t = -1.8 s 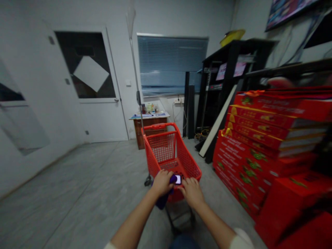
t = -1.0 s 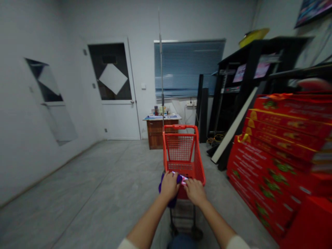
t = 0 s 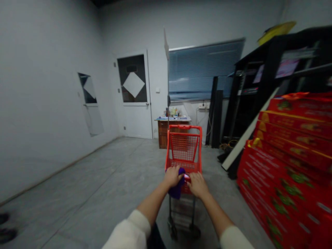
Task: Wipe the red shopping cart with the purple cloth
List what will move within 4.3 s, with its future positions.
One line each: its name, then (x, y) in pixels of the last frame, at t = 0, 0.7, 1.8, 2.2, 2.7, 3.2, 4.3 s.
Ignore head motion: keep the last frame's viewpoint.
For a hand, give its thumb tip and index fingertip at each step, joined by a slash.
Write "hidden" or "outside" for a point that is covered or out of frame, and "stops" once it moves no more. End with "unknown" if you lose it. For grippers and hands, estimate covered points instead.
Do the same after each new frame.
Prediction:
purple cloth: (177, 183) (166, 180) (171, 187) (170, 187) (170, 187) (161, 183) (156, 185)
left hand: (182, 173)/(179, 169) (174, 170)/(171, 167) (176, 177)/(174, 173) (176, 176)/(173, 172) (176, 176)/(173, 173) (168, 174)/(166, 171) (162, 174)/(161, 171)
right hand: (188, 181)/(187, 175) (183, 183)/(182, 177) (183, 176)/(183, 173) (184, 177)/(183, 173) (185, 177)/(184, 173) (180, 178)/(180, 175) (178, 168)/(179, 168)

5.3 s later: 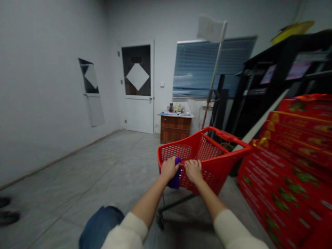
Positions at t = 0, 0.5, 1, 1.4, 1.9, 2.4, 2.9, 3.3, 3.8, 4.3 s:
red shopping cart: (200, 163) (202, 164) (202, 164) (201, 165) (196, 167) (196, 167) (191, 166) (188, 165) stops
purple cloth: (174, 174) (175, 174) (180, 173) (171, 171) (168, 170) (170, 170) (171, 170) (182, 170) stops
left hand: (178, 163)/(175, 160) (178, 163)/(174, 160) (186, 163)/(181, 160) (177, 161)/(173, 158) (175, 159)/(171, 157) (176, 160)/(172, 158) (176, 160)/(172, 158) (185, 159)/(181, 157) stops
right hand: (185, 164)/(184, 165) (189, 163)/(188, 163) (194, 162)/(194, 164) (190, 162)/(189, 165) (191, 162)/(192, 165) (190, 163)/(191, 166) (200, 161)/(198, 162) (197, 160)/(196, 162) stops

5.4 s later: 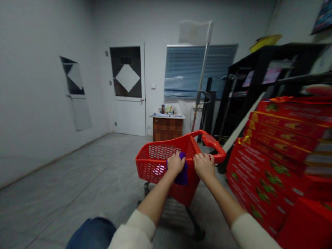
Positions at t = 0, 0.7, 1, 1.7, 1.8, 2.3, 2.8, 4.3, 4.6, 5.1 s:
red shopping cart: (176, 165) (175, 165) (175, 166) (173, 164) (172, 164) (171, 164) (171, 162) (172, 158) (174, 157) (175, 157)
purple cloth: (180, 169) (178, 169) (175, 169) (180, 167) (176, 167) (182, 167) (178, 165) (181, 163) (181, 164) (173, 161)
left hand: (182, 157)/(178, 155) (182, 157)/(178, 155) (180, 157)/(176, 155) (183, 155)/(180, 152) (180, 155)/(177, 152) (186, 156)/(185, 151) (183, 154)/(183, 151) (184, 153)/(184, 149) (184, 153)/(184, 149) (178, 149)/(177, 147)
right hand: (195, 157)/(195, 159) (193, 158)/(193, 158) (197, 156)/(197, 159) (190, 157)/(189, 156) (194, 156)/(192, 154) (201, 155)/(198, 156) (199, 155)/(195, 153) (196, 152)/(192, 146) (194, 153)/(190, 146) (194, 149)/(193, 143)

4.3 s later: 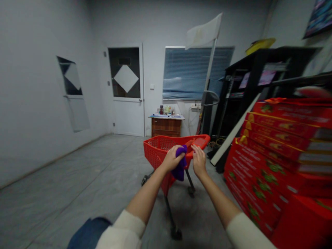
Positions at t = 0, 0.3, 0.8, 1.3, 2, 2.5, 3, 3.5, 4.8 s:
red shopping cart: (171, 158) (173, 157) (174, 157) (176, 157) (178, 157) (178, 158) (178, 159) (178, 159) (175, 160)
purple cloth: (179, 163) (180, 164) (172, 161) (163, 161) (166, 157) (170, 155) (167, 153) (166, 154) (173, 157)
left hand: (183, 153)/(183, 149) (183, 154)/(183, 149) (177, 150)/(176, 147) (168, 149)/(167, 147) (176, 148)/(170, 143) (175, 144)/(169, 141) (176, 143)/(172, 139) (175, 146)/(174, 141) (182, 150)/(181, 145)
right hand: (195, 153)/(191, 147) (193, 153)/(189, 146) (193, 149)/(191, 143) (188, 149)/(188, 144) (185, 150)/(183, 145) (183, 150)/(180, 145) (189, 149)/(186, 144) (189, 149)/(186, 145) (193, 152)/(191, 148)

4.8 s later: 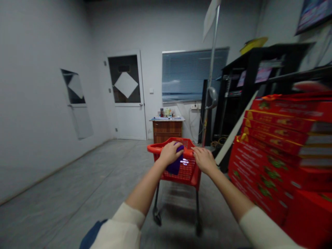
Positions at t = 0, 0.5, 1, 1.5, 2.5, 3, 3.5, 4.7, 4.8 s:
red shopping cart: (177, 160) (176, 161) (176, 161) (176, 161) (180, 162) (182, 163) stops
purple cloth: (175, 158) (174, 159) (173, 159) (174, 158) (174, 162) (173, 162) (171, 163) (160, 159) (161, 161)
left hand: (183, 151)/(181, 146) (183, 153)/(182, 147) (180, 154)/(180, 147) (181, 151)/(180, 146) (182, 154)/(182, 150) (179, 154)/(180, 149) (178, 154)/(178, 149) (170, 160)/(175, 154) (171, 162)/(177, 156)

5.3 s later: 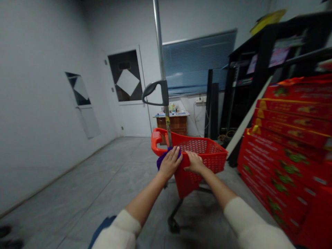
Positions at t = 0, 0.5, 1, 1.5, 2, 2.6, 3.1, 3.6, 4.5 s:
red shopping cart: (190, 160) (189, 161) (187, 163) (182, 162) (180, 161) (181, 159) (180, 157) (179, 157) (178, 155)
purple cloth: (167, 159) (167, 161) (163, 163) (162, 166) (161, 163) (165, 163) (168, 165) (171, 167) (173, 164)
left hand: (177, 159)/(182, 154) (177, 162)/(182, 156) (168, 162)/(171, 155) (164, 164)/(159, 157) (165, 161)/(161, 155) (168, 160)/(163, 154) (170, 162)/(165, 156) (172, 164)/(172, 159) (176, 162)/(177, 158)
right hand: (185, 169)/(184, 151) (185, 171)/(182, 154) (180, 172)/(178, 155) (181, 174)/(172, 158) (177, 173)/(170, 156) (185, 169)/(179, 155) (189, 171)/(182, 156) (188, 172)/(182, 156) (192, 176)/(189, 160)

